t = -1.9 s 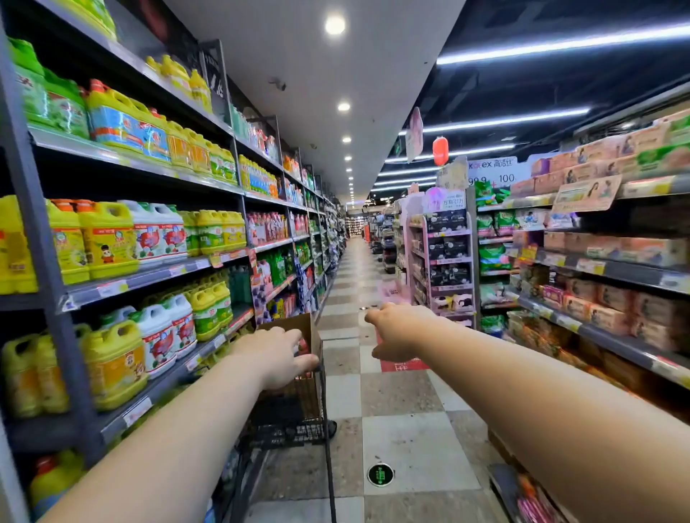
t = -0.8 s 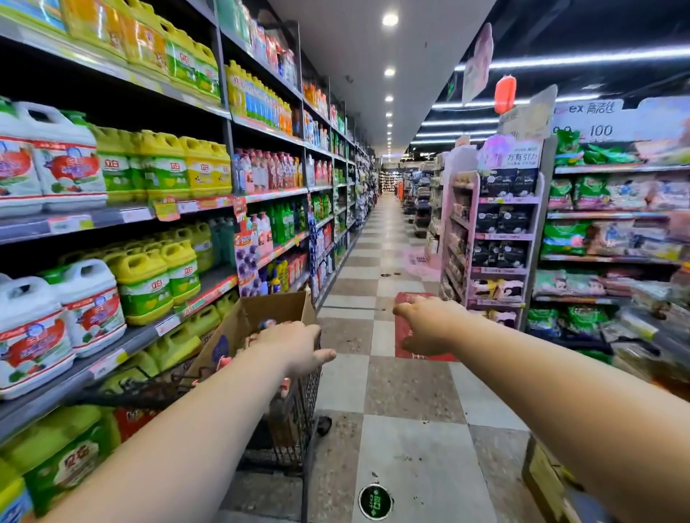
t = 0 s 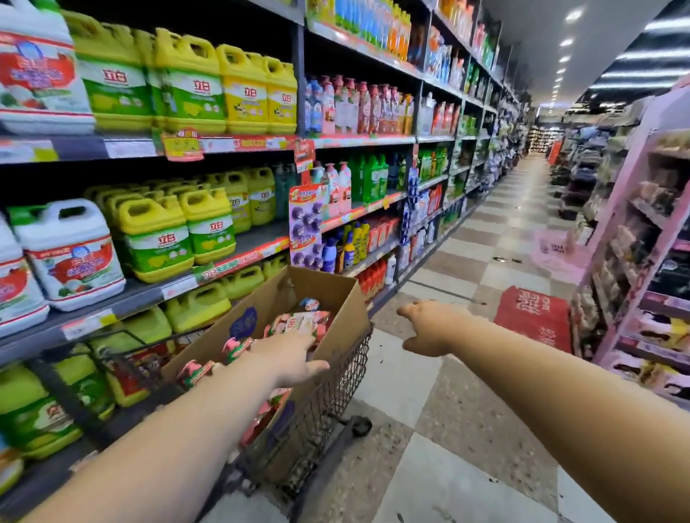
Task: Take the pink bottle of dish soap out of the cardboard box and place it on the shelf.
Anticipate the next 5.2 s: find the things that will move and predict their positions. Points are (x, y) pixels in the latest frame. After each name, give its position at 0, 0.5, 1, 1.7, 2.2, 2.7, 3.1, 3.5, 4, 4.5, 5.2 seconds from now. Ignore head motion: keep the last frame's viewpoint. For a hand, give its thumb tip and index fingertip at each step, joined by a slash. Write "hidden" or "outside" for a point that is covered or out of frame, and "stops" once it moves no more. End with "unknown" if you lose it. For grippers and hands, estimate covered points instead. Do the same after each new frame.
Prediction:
pink peach dish soap pump bottle: (264, 403) (264, 403) (264, 403) (270, 425) (275, 431) (274, 416) (267, 387) (272, 341) (336, 290) (408, 265) (430, 248)
left hand: (331, 362)/(318, 339) (296, 330)/(279, 318) (265, 340)/(250, 333) (265, 365)/(240, 373) (266, 367)/(248, 367) (266, 364)/(248, 357) (265, 330)/(242, 333) (276, 285)/(258, 280) (343, 247)/(333, 239) (424, 226)/(411, 223) (447, 208)/(434, 207)
right hand: (400, 341)/(396, 308) (356, 314)/(347, 296) (310, 317)/(304, 306) (277, 354)/(272, 356) (259, 368)/(265, 367) (260, 359)/(266, 349) (260, 324)/(264, 314) (270, 283)/(276, 278) (336, 236)/(341, 238) (417, 221)/(418, 221) (439, 205)/(438, 207)

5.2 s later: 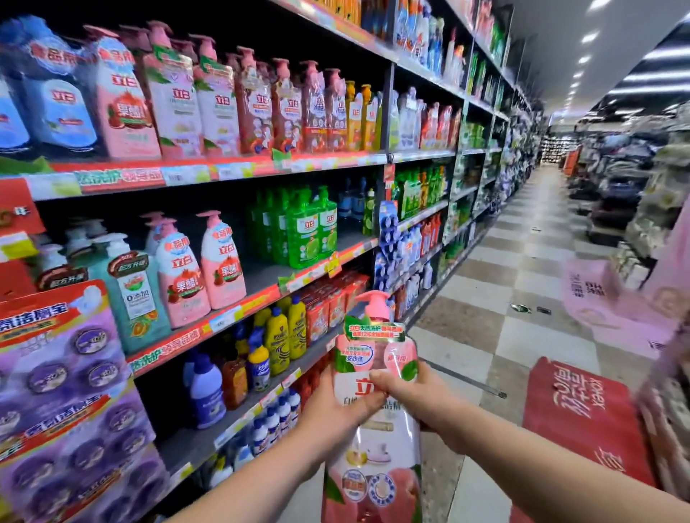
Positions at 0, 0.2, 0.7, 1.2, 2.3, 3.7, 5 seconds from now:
pink peach dish soap pump bottle: (373, 431) (378, 368) (379, 310) (359, 292) (268, 251) (245, 252) (251, 236)
left hand: (388, 393)/(361, 364) (388, 342)/(370, 322) (384, 288)/(365, 278) (359, 269)/(337, 269) (273, 237)/(243, 231) (230, 250)/(209, 227) (249, 256)/(231, 249)
right hand: (367, 375)/(372, 366) (370, 325)/(383, 322) (372, 277)/(378, 281) (350, 264)/(346, 267) (264, 233)/(261, 231) (253, 253)/(246, 237) (269, 255)/(249, 237)

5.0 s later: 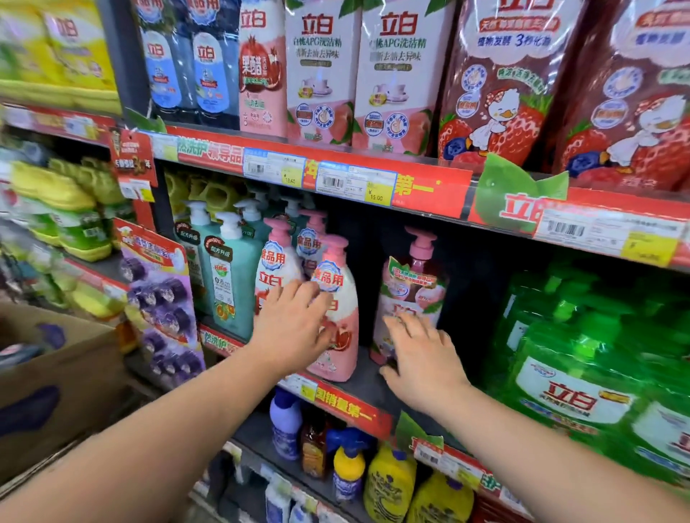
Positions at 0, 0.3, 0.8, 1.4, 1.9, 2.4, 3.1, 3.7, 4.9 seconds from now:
left hand: (327, 332)/(319, 304) (257, 376)/(245, 341) outside outside outside outside outside/(19, 370) outside/(22, 368) outside
right hand: (377, 360)/(385, 308) (309, 383)/(314, 328) outside outside outside outside/(18, 327) outside/(47, 393) outside/(9, 383) outside

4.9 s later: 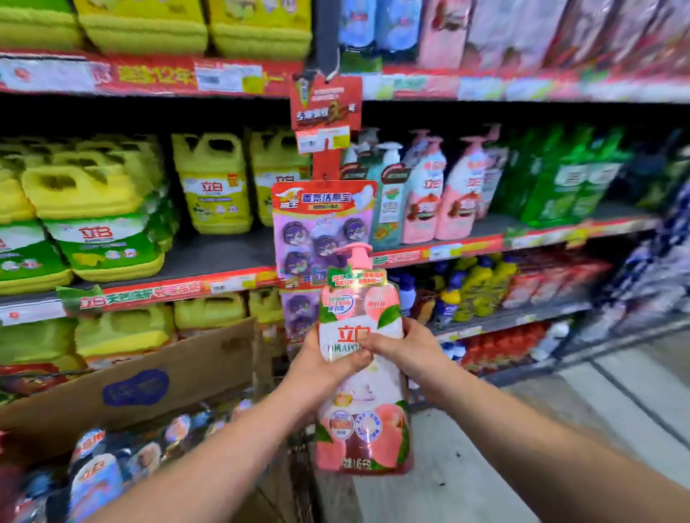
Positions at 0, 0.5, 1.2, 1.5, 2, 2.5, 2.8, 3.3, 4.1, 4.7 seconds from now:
pink peach dish soap pump bottle: (361, 375) (616, 405) (608, 269) (571, 237) (529, 184) (515, 177) (499, 188) (490, 191) (483, 193) (513, 178)
left hand: (366, 358)/(349, 331) (630, 385)/(592, 343) (619, 256)/(592, 235) (578, 226)/(553, 210) (532, 190)/(500, 162) (509, 170)/(495, 144) (502, 170)/(490, 148) (490, 178)/(471, 147) (474, 184)/(465, 158) (484, 189)/(475, 166)
right hand: (356, 342)/(366, 332) (614, 362)/(609, 353) (613, 242)/(614, 244) (571, 214)/(571, 213) (529, 181)/(524, 170) (507, 189)/(508, 166) (502, 194)/(500, 173) (493, 201)/(495, 179) (492, 201)/(487, 184) (513, 170)/(518, 133)

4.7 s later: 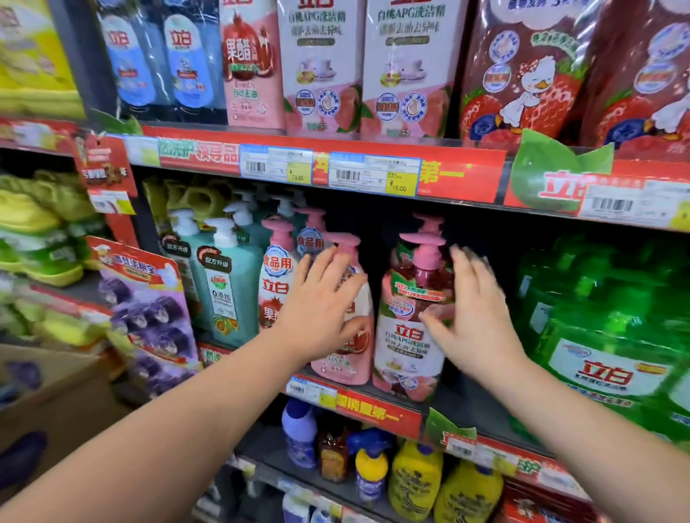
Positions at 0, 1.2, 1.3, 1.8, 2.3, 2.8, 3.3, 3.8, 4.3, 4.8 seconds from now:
left hand: (354, 326)/(350, 283) outside outside outside outside outside outside outside outside outside
right hand: (421, 313)/(450, 248) outside outside outside outside outside outside outside outside outside

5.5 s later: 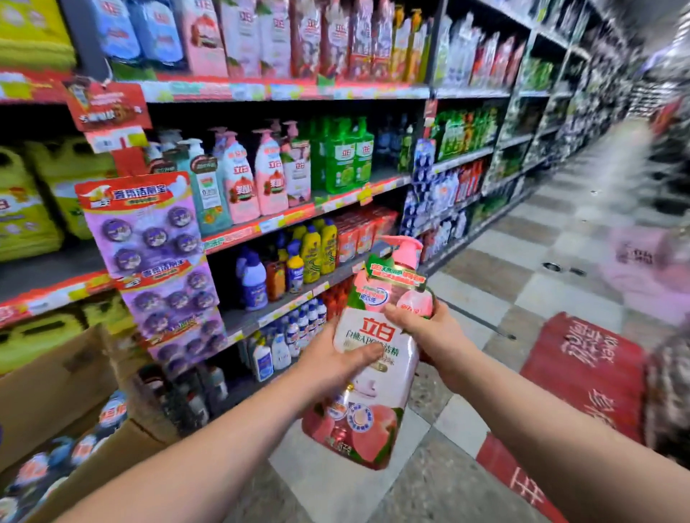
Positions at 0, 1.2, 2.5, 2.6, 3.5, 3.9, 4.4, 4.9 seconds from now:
pink peach dish soap pump bottle: (369, 361) (401, 209) (328, 158) (330, 158) (325, 159) (320, 162) stops
left hand: (381, 348)/(367, 327) (406, 202)/(394, 195) (337, 162)/(310, 154) (336, 162)/(318, 152) (323, 149)/(301, 127) (301, 162)/(295, 144) (303, 162)/(300, 144) (304, 161)/(301, 144)
right hand: (380, 314)/(388, 301) (402, 181)/(406, 185) (332, 149)/(323, 127) (333, 151)/(323, 128) (325, 154)/(315, 135) (322, 155)/(313, 140) (323, 152)/(313, 134) (323, 152)/(313, 133)

